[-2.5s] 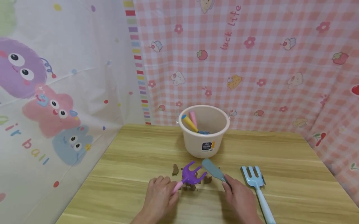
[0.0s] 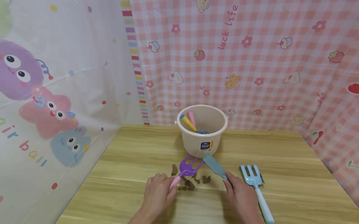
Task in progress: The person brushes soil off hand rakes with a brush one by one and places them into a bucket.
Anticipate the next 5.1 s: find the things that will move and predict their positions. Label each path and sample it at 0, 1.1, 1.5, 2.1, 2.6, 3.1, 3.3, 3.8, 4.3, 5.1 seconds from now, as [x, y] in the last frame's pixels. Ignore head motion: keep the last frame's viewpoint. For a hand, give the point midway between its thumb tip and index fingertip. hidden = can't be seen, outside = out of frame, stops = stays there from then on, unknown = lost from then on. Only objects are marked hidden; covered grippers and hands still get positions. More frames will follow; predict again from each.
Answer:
purple hand rake with pink handle: [184, 172] [183, 175] [184, 174] [185, 175] [189, 181] [186, 174] [187, 176] [189, 181] stops
gray-blue brush with dark handle: [219, 170] [202, 179] [208, 176] [200, 178] [207, 172] [208, 171] [201, 175] [207, 174] [204, 179] [207, 176]
left hand: [174, 180] [174, 184] [174, 184] [178, 181] [181, 186] [178, 180] [179, 182] [180, 185] stops
right hand: [220, 173] [207, 180] [211, 178] [205, 179] [211, 174] [210, 174] [206, 176] [210, 176] [206, 179] [210, 178]

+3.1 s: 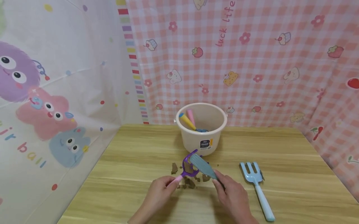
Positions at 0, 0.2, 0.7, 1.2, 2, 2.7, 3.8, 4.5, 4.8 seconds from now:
purple hand rake with pink handle: [186, 173] [187, 175] [189, 179] stops
gray-blue brush with dark handle: [208, 170] [201, 174] [206, 172] [204, 177] [207, 175] stops
left hand: [178, 179] [179, 181] [180, 184] stops

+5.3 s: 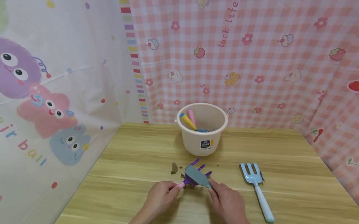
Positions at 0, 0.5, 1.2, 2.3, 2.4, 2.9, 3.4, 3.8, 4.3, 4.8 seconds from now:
purple hand rake with pink handle: [187, 181] [188, 182] [188, 181] [186, 179] [186, 179] [183, 176] [182, 175] [182, 175] [184, 176] [185, 178]
gray-blue brush with dark handle: [202, 180] [207, 178] [207, 179] [207, 178] [209, 177] [207, 182] [210, 179] [213, 177] [208, 175] [211, 174]
right hand: [208, 181] [210, 180] [210, 180] [211, 180] [211, 180] [210, 183] [214, 182] [215, 180] [211, 178] [215, 176]

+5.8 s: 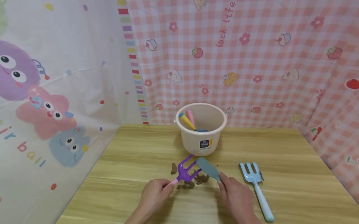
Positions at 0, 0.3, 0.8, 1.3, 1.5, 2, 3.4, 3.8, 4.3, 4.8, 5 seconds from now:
purple hand rake with pink handle: [181, 177] [184, 180] [184, 178] [181, 173] [179, 172] [176, 139] [201, 128] [198, 126] stops
gray-blue brush with dark handle: [213, 172] [201, 175] [204, 175] [210, 176] [215, 172] [216, 175] [212, 178] [214, 179] [231, 170] [263, 160] [272, 160]
left hand: [174, 182] [177, 184] [177, 182] [174, 179] [172, 177] [168, 148] [193, 125] [192, 123] [180, 136] [206, 170] [219, 180]
right hand: [213, 176] [204, 176] [208, 177] [212, 178] [217, 175] [219, 177] [215, 180] [217, 180] [235, 173] [264, 165] [273, 165]

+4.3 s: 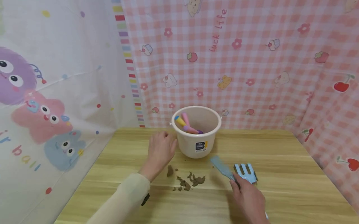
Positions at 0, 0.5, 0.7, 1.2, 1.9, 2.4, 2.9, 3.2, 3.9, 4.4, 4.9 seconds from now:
gray-blue brush with dark handle: [225, 170] [256, 160] [265, 161] [274, 161] [271, 163] [264, 165] [222, 174] [207, 178] [208, 176] [203, 177] [208, 173]
light blue hand rake: [250, 181] [250, 181] [250, 181] [250, 181] [239, 180] [211, 170] [183, 171] [181, 174] [182, 175] [182, 175] [184, 178]
left hand: [176, 138] [201, 171] [214, 181] [244, 187] [235, 188] [203, 175] [177, 177] [176, 180] [176, 181] [177, 180] [179, 183]
right hand: [229, 173] [257, 165] [265, 165] [275, 166] [272, 167] [265, 170] [227, 177] [211, 179] [211, 178] [207, 180] [211, 176]

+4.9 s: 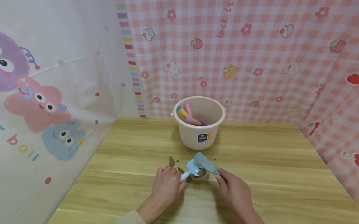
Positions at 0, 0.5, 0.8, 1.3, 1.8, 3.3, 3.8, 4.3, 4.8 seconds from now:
light blue hand rake: [187, 174] [185, 170] [185, 170] [185, 171] [184, 169] stops

